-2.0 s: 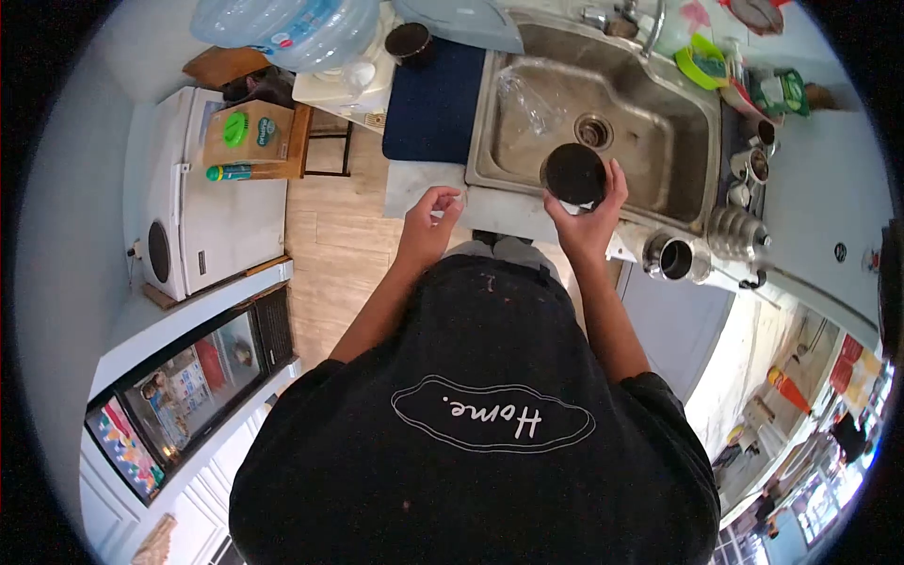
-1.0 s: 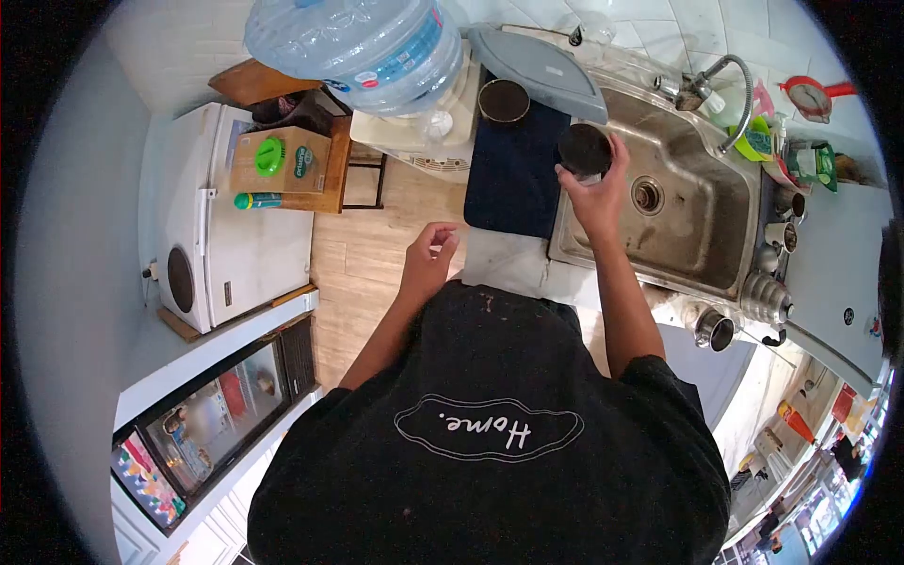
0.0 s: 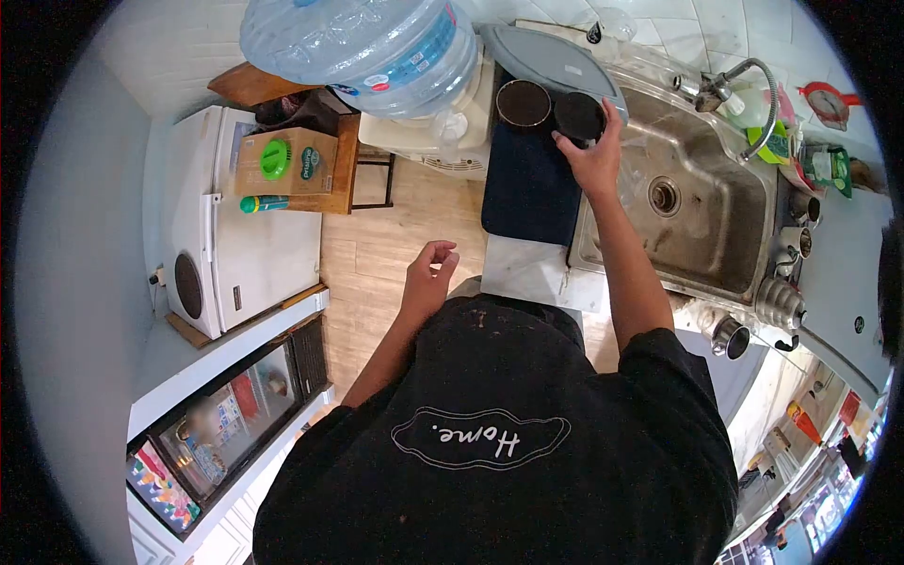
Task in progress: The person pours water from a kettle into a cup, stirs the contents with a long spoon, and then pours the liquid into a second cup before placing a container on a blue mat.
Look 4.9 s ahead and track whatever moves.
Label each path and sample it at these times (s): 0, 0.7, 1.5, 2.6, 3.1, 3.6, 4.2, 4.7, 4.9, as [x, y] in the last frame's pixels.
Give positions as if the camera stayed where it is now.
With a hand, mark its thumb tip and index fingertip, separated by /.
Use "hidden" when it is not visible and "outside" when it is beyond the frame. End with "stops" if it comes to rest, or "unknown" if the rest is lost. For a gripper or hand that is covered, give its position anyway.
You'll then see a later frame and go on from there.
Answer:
long metal bar spoon: [773, 347] [773, 347] [773, 347] [773, 347] [771, 347] [800, 369] [825, 370] stops
left hand: [455, 255]/[452, 247] [468, 255]/[466, 244] [610, 304]/[607, 290] [698, 338]/[698, 326] [706, 325]/[703, 312] [763, 287]/[760, 274] [807, 260]/[818, 235] stops
right hand: [556, 133]/[605, 101] [568, 152]/[627, 119] [686, 372]/[721, 339] [769, 366]/[768, 358] [776, 348]/[769, 339] [807, 370]/[799, 363] [831, 386]/[827, 377] stops

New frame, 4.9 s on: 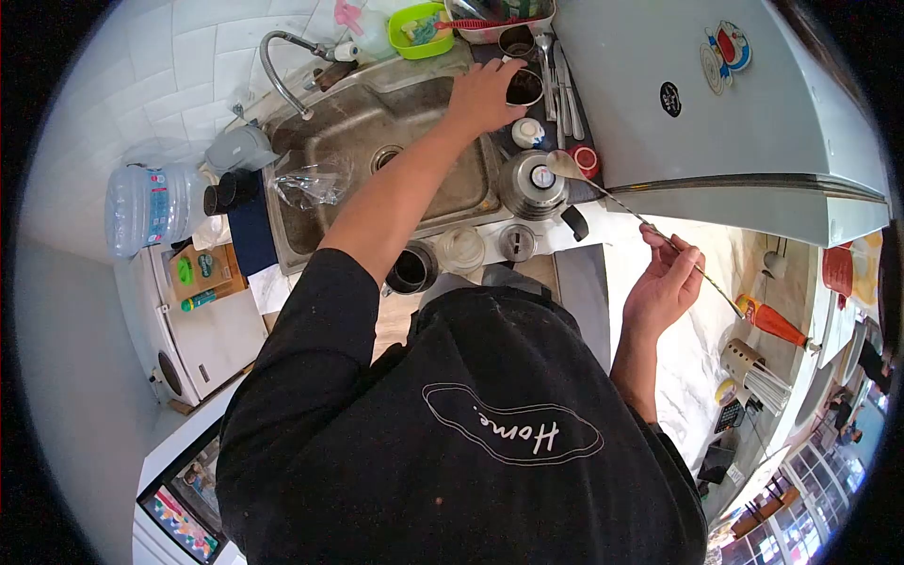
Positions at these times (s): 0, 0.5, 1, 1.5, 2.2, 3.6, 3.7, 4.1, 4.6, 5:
long metal bar spoon: [653, 229] [650, 245] [617, 283] [597, 282] [584, 273] [477, 301] [472, 304] [475, 307] [555, 311] [572, 299]
paper cup with coffee grounds: [523, 88] [484, 85] [420, 245] [425, 270] [411, 278] [327, 300] [327, 298] [323, 295] [330, 289] [336, 288]
round metal coffee filter press: hidden hidden hidden hidden hidden [391, 281] [391, 280] [390, 281] [465, 256] [505, 256]
left hand: [521, 109]/[520, 64] [494, 118]/[469, 54] [438, 277]/[369, 226] [438, 311]/[371, 257] [430, 314]/[359, 267] [331, 329]/[282, 295] [331, 329]/[283, 294] [325, 326]/[279, 289] [335, 325]/[285, 279] [344, 321]/[292, 275]
right hand: [694, 251]/[672, 238] [691, 263]/[669, 246] [657, 288]/[633, 279] [630, 284]/[611, 278] [610, 273]/[596, 271] [519, 294]/[498, 289] [513, 296]/[492, 291] [524, 307]/[503, 298] [600, 330]/[583, 313] [600, 309]/[586, 299]

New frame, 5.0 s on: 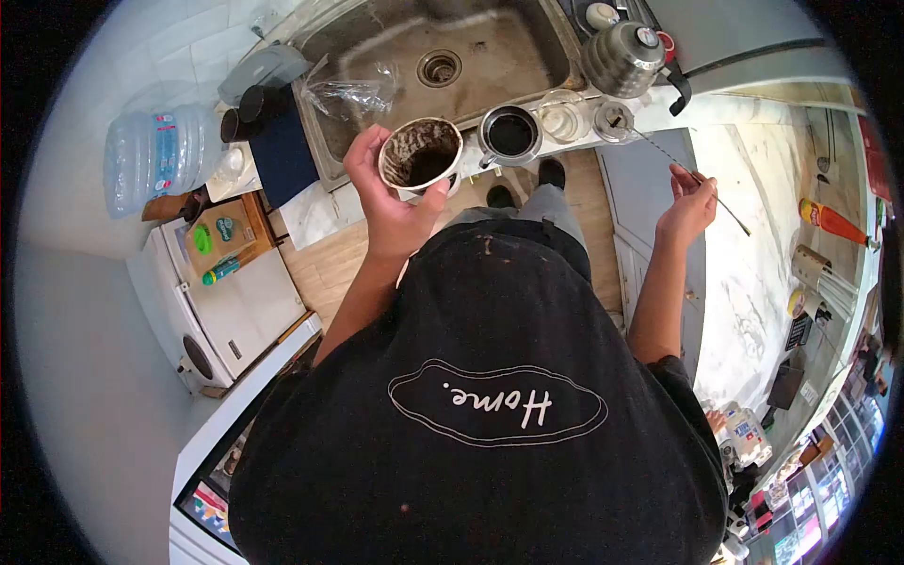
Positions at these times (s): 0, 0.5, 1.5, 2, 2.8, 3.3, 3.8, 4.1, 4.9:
long metal bar spoon: [685, 168] [679, 174] [699, 196] [601, 181] [570, 201] [577, 196] stops
paper cup with coffee grounds: [421, 155] [431, 161] [434, 166] [408, 179] [402, 180] [402, 178] stops
left hand: [446, 182]/[368, 127] [453, 187]/[380, 130] [455, 194]/[383, 135] [431, 204]/[357, 156] [424, 205]/[353, 158] [427, 203]/[353, 155] [429, 200]/[358, 151] stops
right hand: [712, 180]/[694, 172] [703, 184]/[686, 175] [726, 227]/[709, 210] [609, 180]/[595, 172] [566, 195]/[567, 191] [572, 189]/[571, 187] stops

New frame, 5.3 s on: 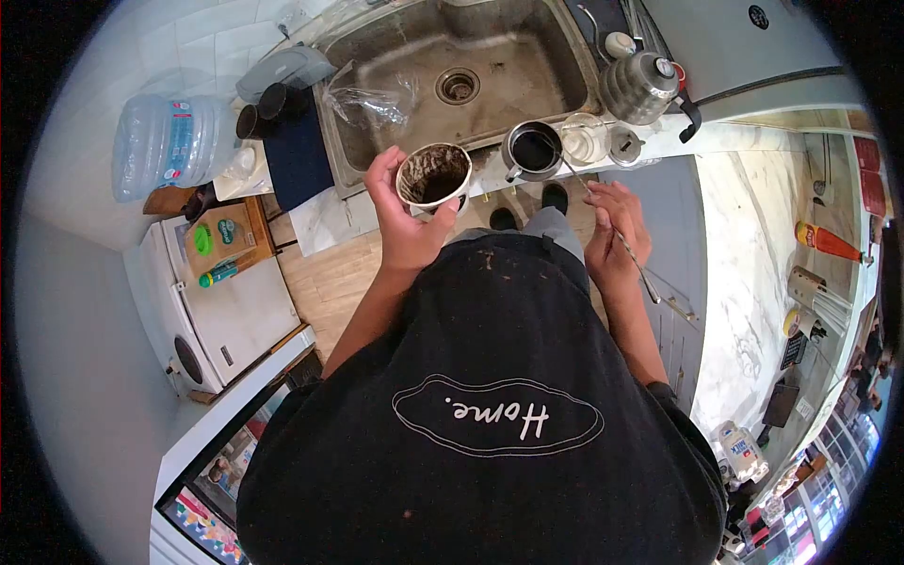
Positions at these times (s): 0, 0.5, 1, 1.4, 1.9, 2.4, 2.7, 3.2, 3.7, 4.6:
long metal bar spoon: [599, 206] [603, 206] [609, 206] [614, 201] [612, 204] [613, 203] [614, 207] [614, 215] [607, 221] [617, 214]
paper cup with coffee grounds: [434, 175] [461, 193] [523, 210] stops
left hand: [456, 202]/[389, 147] [472, 222]/[429, 155] [521, 236]/[517, 168] [529, 229]/[521, 156] [528, 227]/[519, 157] [529, 227]/[520, 156] [530, 227]/[521, 156] [528, 233]/[522, 164] [526, 234]/[517, 165] [524, 231]/[514, 163]
right hand: [597, 201]/[593, 198] [600, 202]/[595, 201] [603, 198]/[598, 197] [616, 191]/[604, 190] [605, 193]/[604, 193] [606, 194]/[602, 194] [611, 195]/[601, 194] [603, 205]/[600, 206] [600, 213]/[595, 215] [604, 203]/[603, 205]

